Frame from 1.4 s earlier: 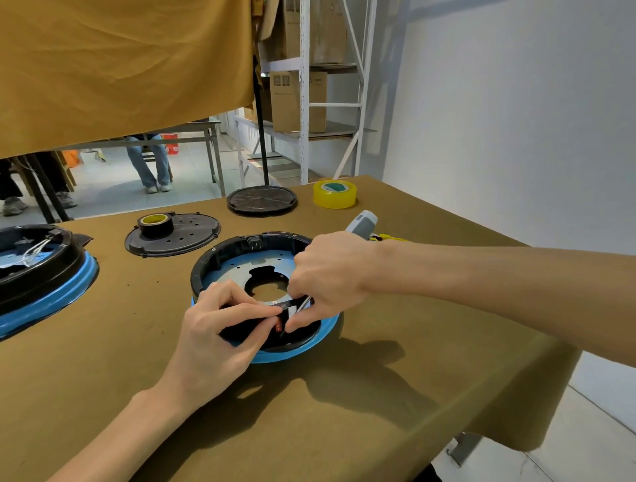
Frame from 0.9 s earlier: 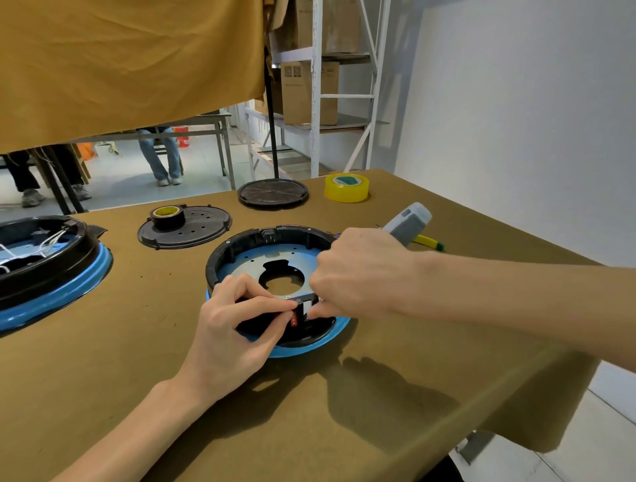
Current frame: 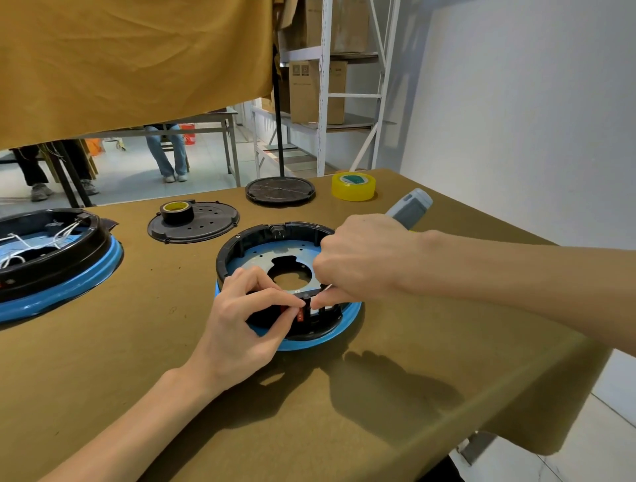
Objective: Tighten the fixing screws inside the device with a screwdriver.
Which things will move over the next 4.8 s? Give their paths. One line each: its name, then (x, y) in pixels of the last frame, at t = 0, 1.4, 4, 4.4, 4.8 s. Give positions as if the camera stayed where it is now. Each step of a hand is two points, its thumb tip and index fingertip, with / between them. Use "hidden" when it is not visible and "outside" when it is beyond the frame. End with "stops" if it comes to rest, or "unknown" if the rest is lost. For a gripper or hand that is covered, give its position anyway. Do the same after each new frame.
gray-handled screwdriver: (383, 232) (376, 230) (344, 229) (343, 232) (377, 231)
right hand: (307, 299)/(348, 272) (306, 300)/(343, 281) (331, 316)/(340, 286) (300, 305)/(321, 275) (324, 281)/(351, 264)

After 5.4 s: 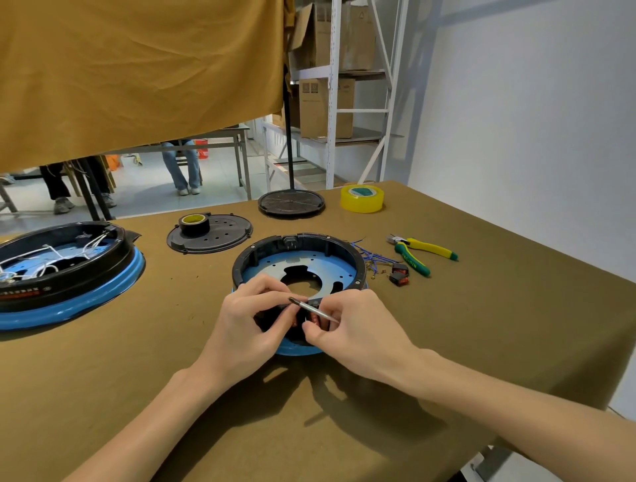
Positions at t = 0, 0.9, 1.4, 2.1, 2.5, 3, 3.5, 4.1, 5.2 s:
round blue and black device housing: (299, 293) (296, 287) (297, 287) (295, 287) (293, 287) stops
gray-handled screwdriver: (348, 326) (437, 297) (418, 284) (375, 295) (390, 288) (382, 265) (374, 250) (354, 239) (366, 243)
black and red rocker switch: (312, 319) (396, 291) (388, 278) hidden hidden hidden hidden hidden hidden
black power socket: (290, 242) (286, 238) (287, 238) (282, 238) (281, 239) (281, 239) (276, 241) stops
left hand: (293, 308)/(302, 299) (297, 303)/(301, 290) (295, 305)/(302, 292) (286, 315)/(294, 291) (287, 316)/(294, 293) (285, 318)/(296, 294) (290, 319)/(296, 296) (289, 315)/(296, 294) (291, 313)/(298, 295)
right hand: (302, 321)/(318, 334) (393, 298)/(410, 290) (376, 279)/(393, 278) (307, 306)/(331, 305) (324, 294)/(338, 302) (315, 291)/(351, 293) (307, 293)/(339, 284) (300, 303)/(332, 286) (300, 301)/(323, 284)

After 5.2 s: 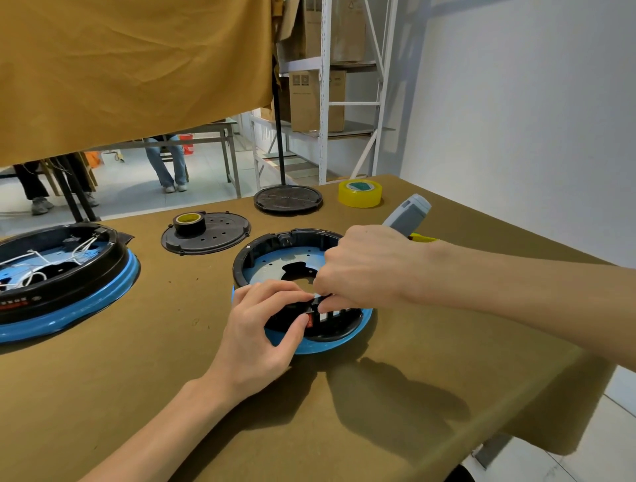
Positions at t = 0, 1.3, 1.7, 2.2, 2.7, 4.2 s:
gray-handled screwdriver: (380, 241) (373, 234) (367, 233) (366, 234) (382, 317) (444, 284)
black and red rocker switch: (310, 319) (309, 321) (309, 319) (310, 318) (315, 313) (394, 288)
right hand: (312, 303)/(336, 284) (310, 306)/(320, 291) (311, 305)/(319, 291) (314, 302)/(323, 291) (309, 314)/(341, 330) (431, 269)/(423, 269)

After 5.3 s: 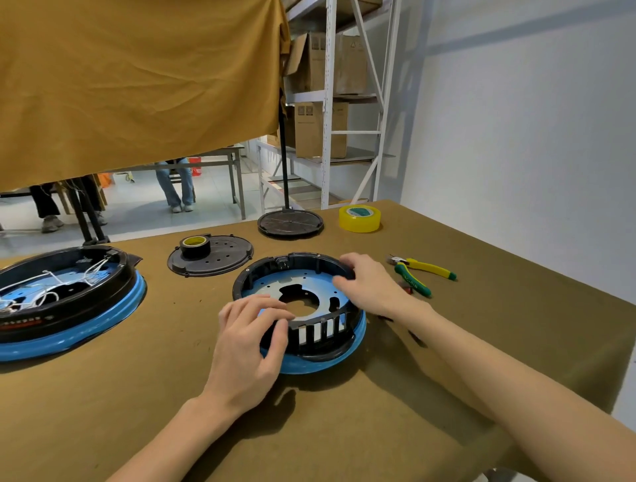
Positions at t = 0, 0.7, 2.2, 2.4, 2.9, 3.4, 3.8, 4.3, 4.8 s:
round blue and black device housing: (299, 311) (322, 328) (289, 324) stops
black power socket: (283, 263) (265, 296) (299, 340) (300, 340) (307, 335) stops
left hand: (284, 321)/(293, 316) (257, 300)/(264, 279) (294, 348)/(298, 333) (295, 347)/(298, 333) (293, 347)/(300, 327) (292, 344)/(311, 317) (296, 348)/(301, 325) (298, 349)/(297, 337) (297, 351)/(296, 338)
right hand: (334, 276)/(335, 260) (340, 271)/(330, 257) (309, 339)/(292, 327) (311, 335)/(294, 323) (312, 336)/(300, 321) (313, 336)/(300, 327) (313, 336)/(300, 323) (312, 335)/(301, 328) (312, 330)/(302, 328)

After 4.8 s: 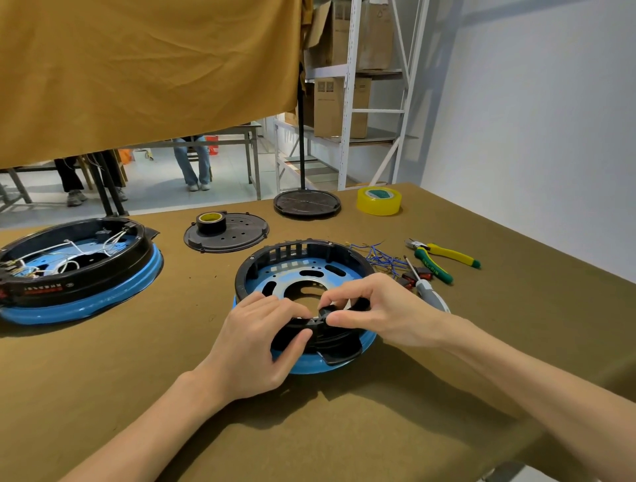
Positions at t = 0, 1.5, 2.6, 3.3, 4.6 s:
round blue and black device housing: (304, 304) (308, 302) (303, 302) (290, 302) (283, 300)
gray-handled screwdriver: (426, 292) (426, 292) (424, 347) (391, 346) (380, 327)
black power socket: (324, 315) (326, 312) (334, 305) stops
left hand: (312, 331)/(312, 319) (319, 319)/(320, 299) (332, 301)/(338, 296) (333, 293)/(339, 293) (327, 286)/(335, 284)
right hand: (329, 311)/(318, 309) (328, 318)/(313, 280) (385, 331)/(405, 359) (348, 325)/(361, 346) (344, 307)/(358, 329)

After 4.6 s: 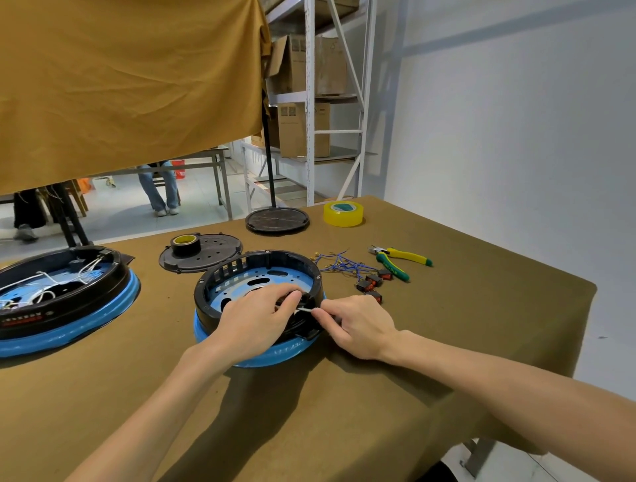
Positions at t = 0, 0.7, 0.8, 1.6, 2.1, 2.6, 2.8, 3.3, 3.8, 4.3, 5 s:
gray-handled screwdriver: (345, 320) (346, 319) (347, 320) (382, 312) (395, 312) (395, 312) (395, 312) (395, 312) (395, 312) (391, 310) (411, 294)
black power socket: (301, 304) (304, 302) (305, 303) (305, 303) (299, 299) (293, 293) (298, 260) (350, 270) (341, 274) stops
left hand: (297, 290)/(305, 288) (298, 284)/(304, 296) (298, 285)/(302, 297) (298, 286)/(307, 293) (298, 288)/(295, 277) (272, 276)/(278, 276) (274, 276)/(280, 276) (281, 289)/(283, 309) stops
right hand: (313, 307)/(327, 325) (316, 305)/(327, 323) (317, 306)/(326, 323) (356, 292)/(363, 289) (300, 311)/(289, 289) (294, 302)/(291, 286) (295, 270)/(293, 259) (344, 274)/(346, 262) (340, 272)/(340, 264) (365, 300)/(371, 295) (395, 276)/(404, 283)

